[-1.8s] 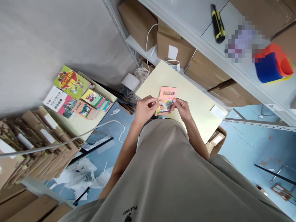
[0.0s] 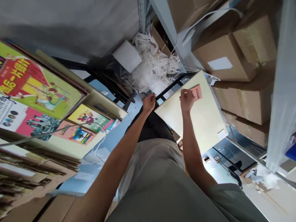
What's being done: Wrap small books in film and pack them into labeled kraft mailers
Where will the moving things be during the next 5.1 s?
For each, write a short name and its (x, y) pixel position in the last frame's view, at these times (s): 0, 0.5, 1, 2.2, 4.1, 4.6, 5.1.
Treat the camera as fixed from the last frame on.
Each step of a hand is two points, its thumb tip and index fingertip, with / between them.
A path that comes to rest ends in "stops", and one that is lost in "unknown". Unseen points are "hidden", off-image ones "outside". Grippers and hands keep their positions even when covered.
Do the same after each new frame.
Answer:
translucent white film strip: (147, 77) (147, 77) (147, 77) (140, 74) (194, 115) (202, 126) (239, 151)
left hand: (154, 98)/(156, 95) (147, 89)/(146, 90) (145, 84)/(143, 83) (144, 82)/(140, 83) (193, 131)/(184, 122) (205, 141)/(198, 131) (245, 174)/(238, 161)
right hand: (181, 88)/(180, 91) (153, 77)/(154, 77) (150, 79)/(151, 79) (149, 73)/(149, 72) unknown

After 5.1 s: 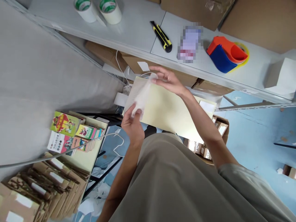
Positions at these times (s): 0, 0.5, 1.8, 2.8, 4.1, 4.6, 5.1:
small pink book: (141, 90) (141, 90) (141, 90) (141, 90) (141, 90) (145, 88) (151, 85)
translucent white film strip: (140, 97) (135, 91) (155, 113) (159, 110) stops
left hand: (139, 108)/(135, 103) (124, 102)/(110, 95) (155, 111)/(159, 102) (155, 104)/(151, 94) (143, 103)/(145, 99) unknown
right hand: (149, 81)/(147, 72) (162, 81)/(157, 64) (165, 109)/(165, 112) (192, 114)/(193, 111) (145, 102)/(146, 104) (141, 100)/(141, 104) unknown

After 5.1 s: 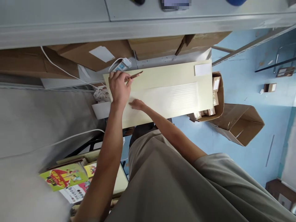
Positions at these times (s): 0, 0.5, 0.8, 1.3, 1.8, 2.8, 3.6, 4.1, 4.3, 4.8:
small pink book: (135, 76) (187, 95) (184, 96) (183, 95) (183, 93) (183, 94) (184, 93) (185, 93) (182, 97) (175, 97)
translucent white film strip: (162, 100) (162, 100) (162, 100) (162, 102) (152, 100) (150, 100) (150, 101) (151, 100) (148, 100) (142, 101)
left hand: (132, 80)/(129, 79) (183, 93)/(178, 95) (178, 95)/(176, 96) (177, 94)/(175, 95) (176, 96)/(175, 94) (178, 96)/(176, 96) (193, 100)/(188, 96) (186, 102)/(187, 97) (181, 102)/(178, 101) (171, 104)/(168, 105)

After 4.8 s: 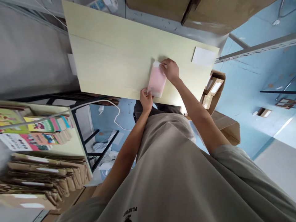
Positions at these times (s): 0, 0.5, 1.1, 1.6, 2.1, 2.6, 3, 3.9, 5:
translucent white film strip: (116, 69) (119, 74) (108, 74) stops
yellow and black utility knife: hidden hidden hidden hidden hidden outside (163, 89) (159, 82) (155, 74)
left hand: (151, 88)/(149, 88) (150, 86)/(151, 77) (147, 85)/(152, 77) outside unknown
right hand: (161, 63)/(161, 66) (155, 81)/(154, 74) (154, 85)/(151, 75) (112, 3)/outside unknown

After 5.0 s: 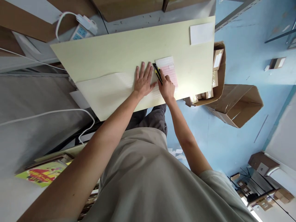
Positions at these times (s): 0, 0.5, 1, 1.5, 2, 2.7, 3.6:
yellow and black utility knife: (158, 73) (158, 77) (160, 83) (162, 88) (162, 92) (164, 99) (166, 107)
right hand: (158, 77)/(160, 70) (160, 82)/(160, 73) (161, 89)/(162, 79) (162, 93)/(164, 84) (164, 100)/(165, 88) (165, 105)/(167, 96) (167, 113)/(169, 105)

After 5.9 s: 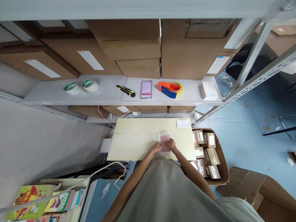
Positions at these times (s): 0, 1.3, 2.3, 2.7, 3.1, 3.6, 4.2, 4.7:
small pink book: (165, 143) (173, 142) (168, 133) (163, 131) (161, 125) (161, 130) (160, 126) (158, 131)
left hand: (166, 147)/(165, 145) (162, 149)/(156, 137) (161, 133)/(160, 135) (157, 131)/(156, 132) (160, 133)/(161, 133) (154, 132)/(151, 124) (160, 135)/(159, 129) (154, 137)/(151, 131)
right hand: (165, 142)/(167, 142) (171, 140)/(173, 141) (169, 134)/(169, 130) (167, 131)/(168, 126) (157, 135)/(159, 130) (169, 128)/(167, 129) (163, 134)/(160, 132) (170, 131)/(166, 129)

